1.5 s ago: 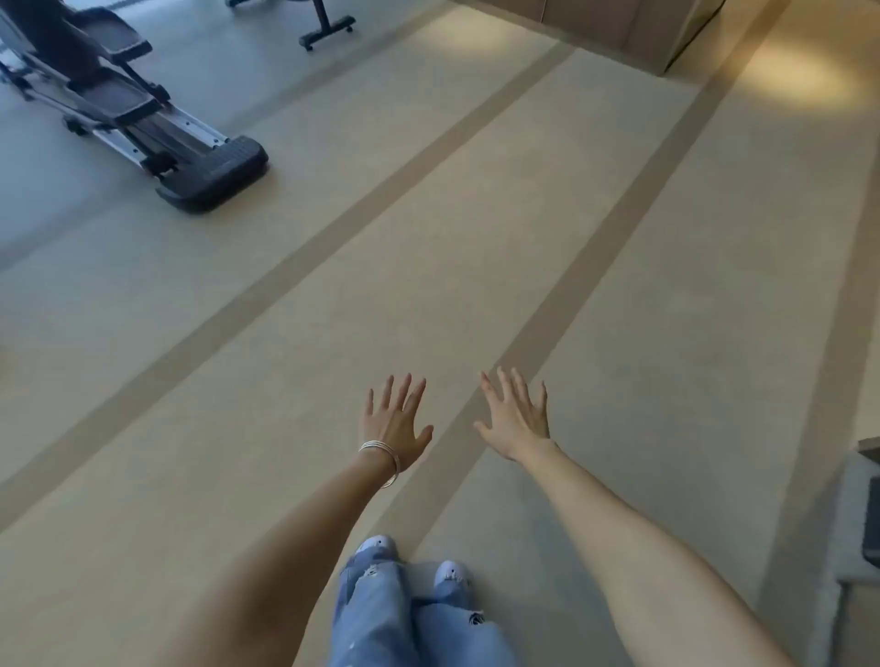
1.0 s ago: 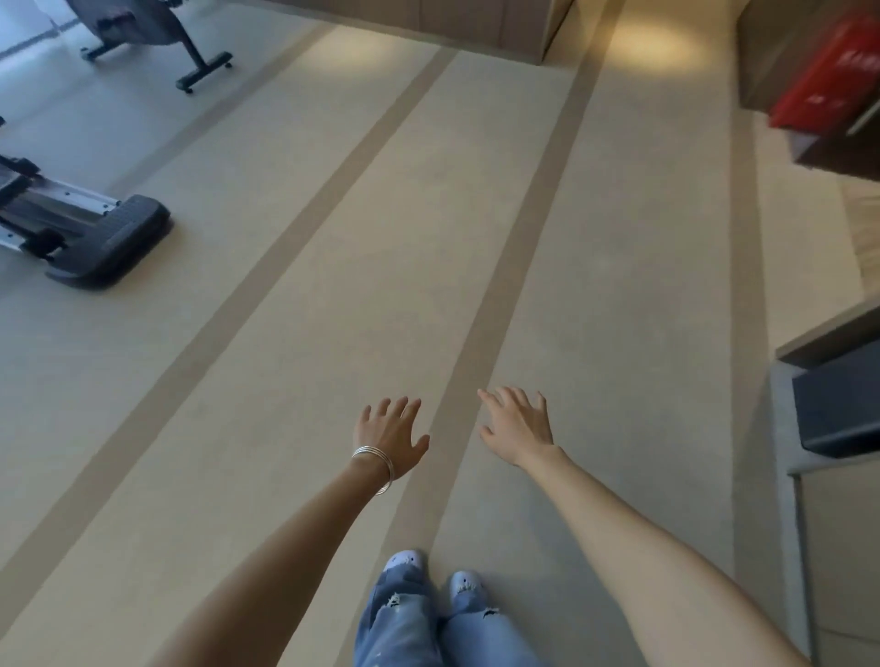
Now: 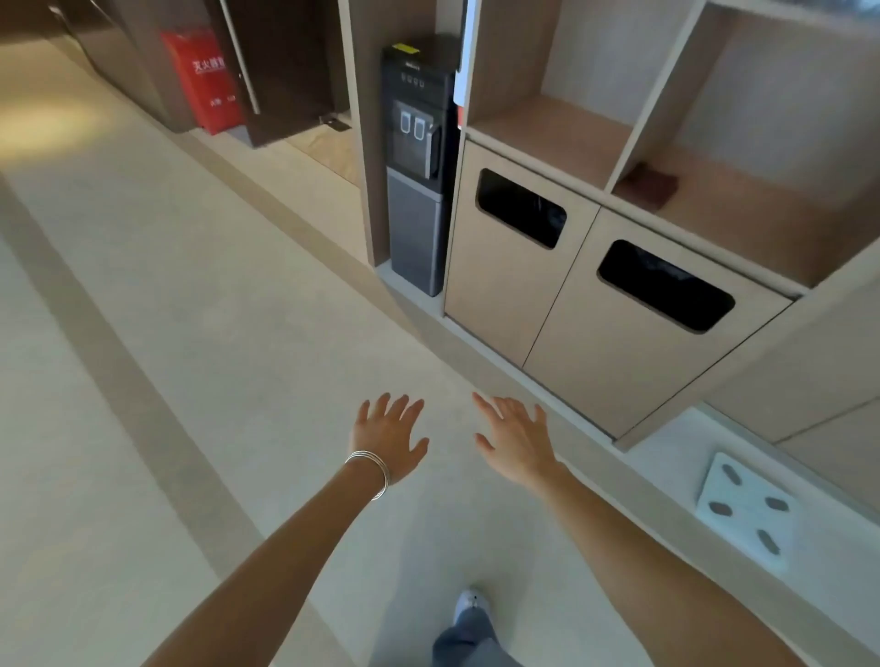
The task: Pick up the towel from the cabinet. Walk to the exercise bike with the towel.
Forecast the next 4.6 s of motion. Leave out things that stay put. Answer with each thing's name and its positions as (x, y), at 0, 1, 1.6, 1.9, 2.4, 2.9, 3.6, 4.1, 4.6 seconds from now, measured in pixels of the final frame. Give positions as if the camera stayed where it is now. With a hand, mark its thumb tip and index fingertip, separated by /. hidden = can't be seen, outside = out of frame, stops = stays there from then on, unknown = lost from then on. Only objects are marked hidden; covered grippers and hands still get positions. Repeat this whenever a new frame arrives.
dark brown towel: (648, 186) (648, 186) (648, 186) (648, 186) (641, 187) (639, 190) (497, 278) (358, 381) (216, 417)
left hand: (426, 433)/(418, 393) (572, 294)/(573, 270) (591, 248)/(596, 227) (612, 226)/(618, 203) (608, 215)/(609, 191) (592, 223)/(592, 199) (466, 295)/(443, 274) (324, 466)/(275, 462) (210, 507)/(150, 521)
right hand: (475, 429)/(477, 388) (611, 307)/(626, 282) (632, 256)/(645, 236) (646, 218)/(654, 198) (632, 212)/(636, 187) (634, 209)/(632, 193) (503, 270)/(499, 264) (364, 368)/(352, 363) (220, 405)/(194, 408)

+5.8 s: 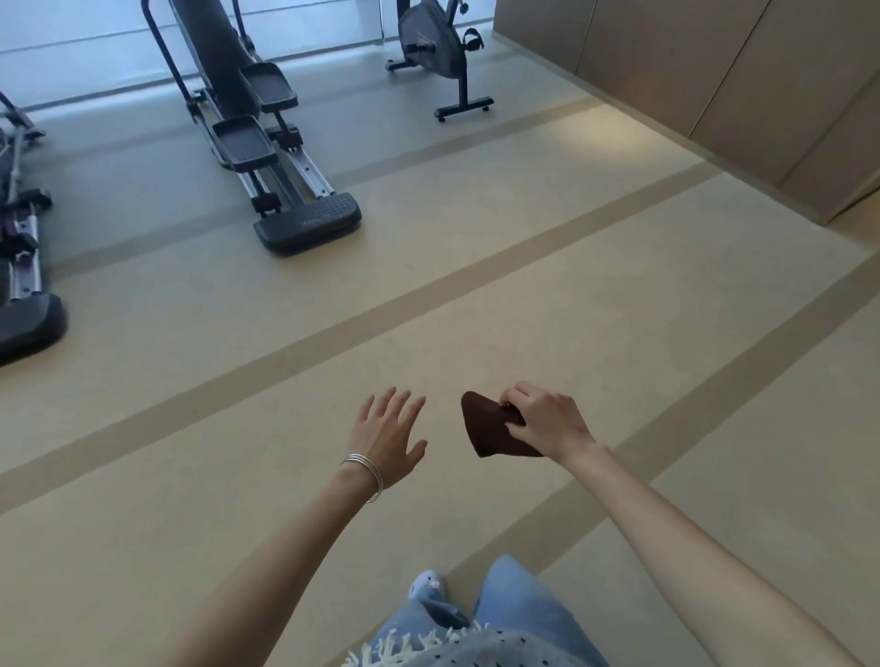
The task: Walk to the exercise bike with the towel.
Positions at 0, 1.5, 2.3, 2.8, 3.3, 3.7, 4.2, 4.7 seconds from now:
dark brown towel: (495, 426) (513, 143) (516, 69) (512, 50) (471, 11) (462, 5) outside outside
left hand: (425, 436)/(419, 391) (461, 152)/(458, 133) (478, 83)/(473, 70) (472, 58)/(466, 48) (444, 19)/(440, 9) (433, 14)/(428, 6) outside outside
right hand: (511, 416)/(504, 403) (522, 147)/(519, 141) (523, 76)/(518, 72) (513, 49)/(509, 47) (479, 14)/(474, 14) (467, 8)/(464, 6) outside outside

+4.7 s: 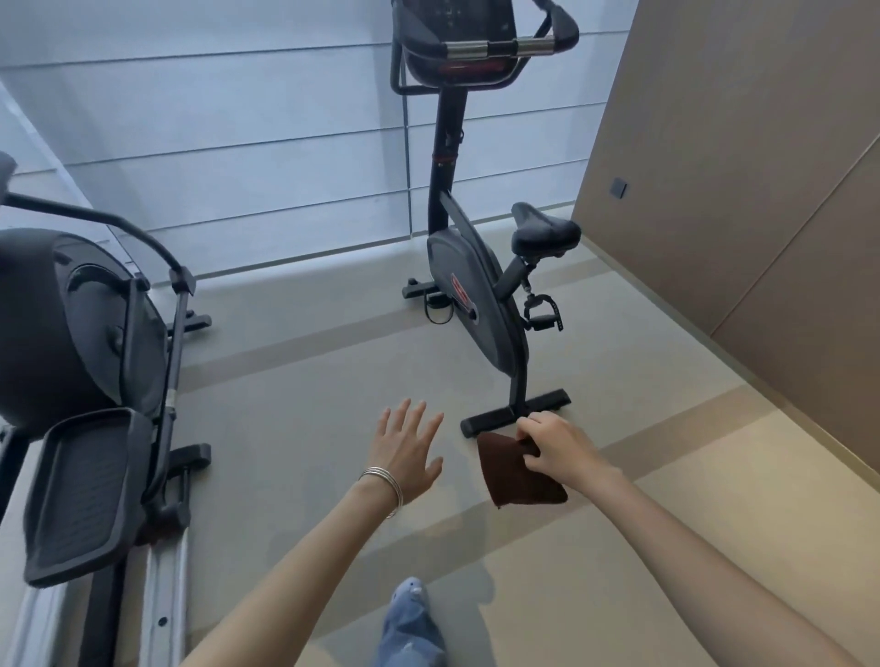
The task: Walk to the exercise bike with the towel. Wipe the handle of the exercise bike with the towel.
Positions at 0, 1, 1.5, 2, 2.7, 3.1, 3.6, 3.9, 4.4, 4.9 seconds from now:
dark brown towel: (517, 472) (470, 233) (454, 171) (444, 98) (450, 50) (451, 54) (480, 51) (462, 55) (478, 55) (459, 55)
left hand: (443, 452)/(439, 407) (424, 250)/(423, 228) (420, 184)/(420, 163) (422, 108)/(428, 85) (429, 54)/(432, 30) (432, 56)/(432, 42) stops
right hand: (528, 452)/(523, 440) (477, 225)/(474, 219) (461, 157)/(459, 152) (452, 82)/(454, 76) (454, 27)/(454, 18) (445, 39)/(452, 28) (476, 48)/(479, 26) (458, 60)/(466, 32) (476, 55)/(481, 36) (459, 48)/(460, 32)

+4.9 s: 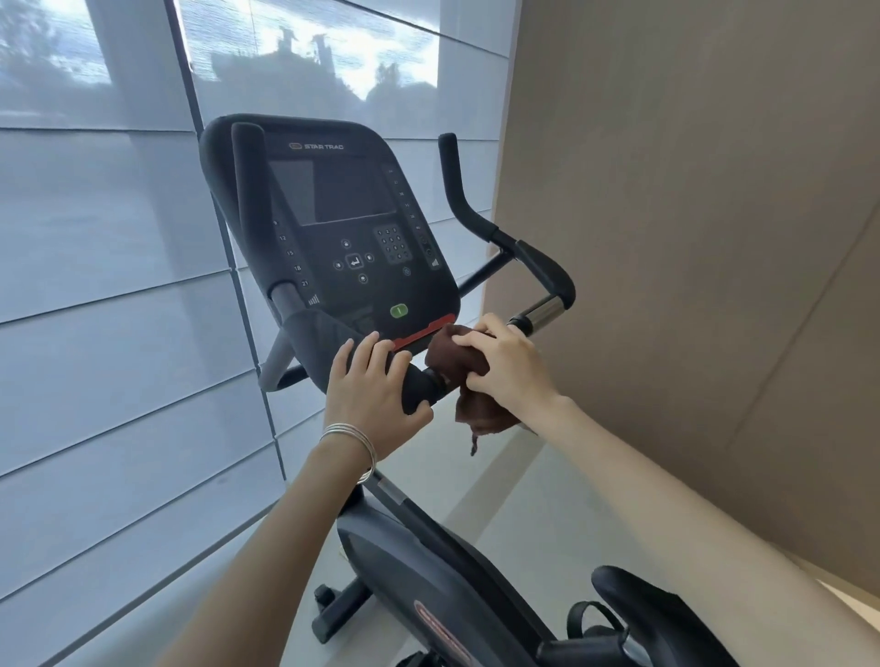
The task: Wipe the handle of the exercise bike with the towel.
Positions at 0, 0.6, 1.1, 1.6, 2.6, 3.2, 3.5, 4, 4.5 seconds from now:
dark brown towel: (470, 378) (512, 420) (478, 426) (452, 434) (457, 388) (520, 338) (544, 318) (546, 324) (537, 335)
left hand: (426, 397)/(405, 356) (426, 399)/(403, 366) (426, 398)/(403, 366) (427, 398)/(404, 366) (428, 398)/(408, 362) (481, 381)/(463, 339) (500, 361)/(484, 324) (513, 348)/(498, 319) (510, 351)/(499, 315)
right hand: (468, 367)/(457, 334) (506, 414)/(503, 379) (475, 414)/(481, 387) (452, 408)/(466, 389) (456, 375)/(452, 350) (525, 329)/(519, 315) (553, 312)/(546, 295) (550, 322)/(546, 302) (543, 332)/(539, 314)

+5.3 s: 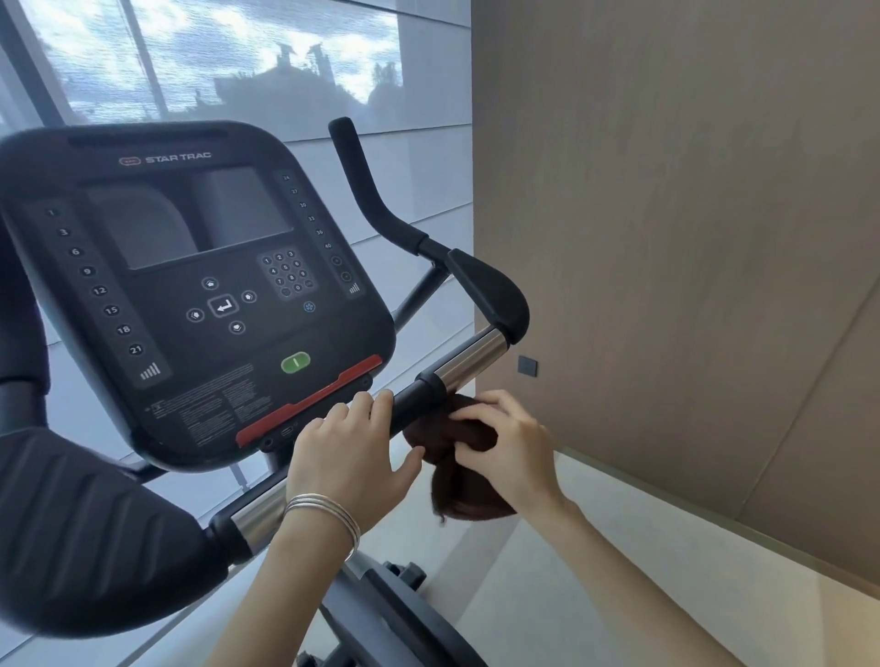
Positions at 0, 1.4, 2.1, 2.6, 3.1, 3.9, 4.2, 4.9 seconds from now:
dark brown towel: (461, 457) (458, 377) (365, 448) (327, 470) (259, 507) (276, 470) (313, 452) (285, 458)
left hand: (426, 433)/(392, 381) (296, 499)/(287, 439) (208, 584)/(205, 503) (212, 576)/(198, 510) (48, 577)/(167, 482) outside/(53, 457) outside/(37, 463) outside/(36, 459)
right hand: (457, 445)/(454, 420) (457, 354)/(452, 329) (370, 433)/(366, 401) (332, 452)/(321, 417) (242, 505)/(262, 447) (282, 457)/(272, 447) (318, 432)/(309, 442) (281, 439)/(275, 446)

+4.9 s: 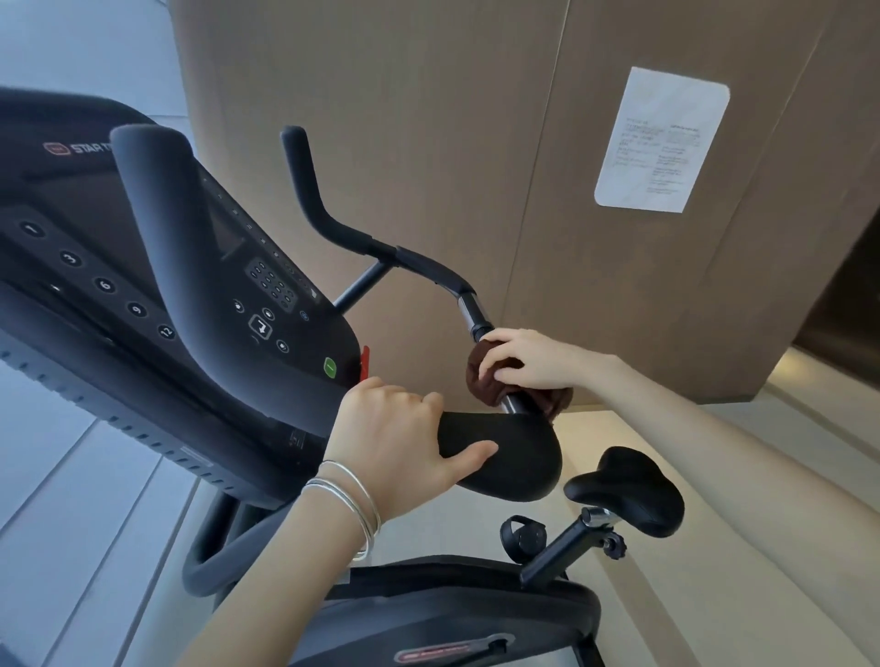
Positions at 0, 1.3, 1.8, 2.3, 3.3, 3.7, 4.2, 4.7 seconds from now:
dark brown towel: (509, 377) (528, 391) (490, 339) (483, 324) (500, 322) (511, 357) (483, 345) (497, 351)
left hand: (502, 444)/(427, 438) (568, 418)/(501, 424) (581, 415)/(504, 418) (581, 414)/(501, 400) (525, 343)/(506, 338) (495, 341)/(487, 342) stops
right hand: (489, 373)/(478, 384) (511, 370)/(518, 356) (480, 331)/(470, 325) (472, 319)/(460, 312) (496, 313)/(487, 298) (507, 343)/(501, 329) (479, 323)/(476, 316) (490, 338)/(485, 320)

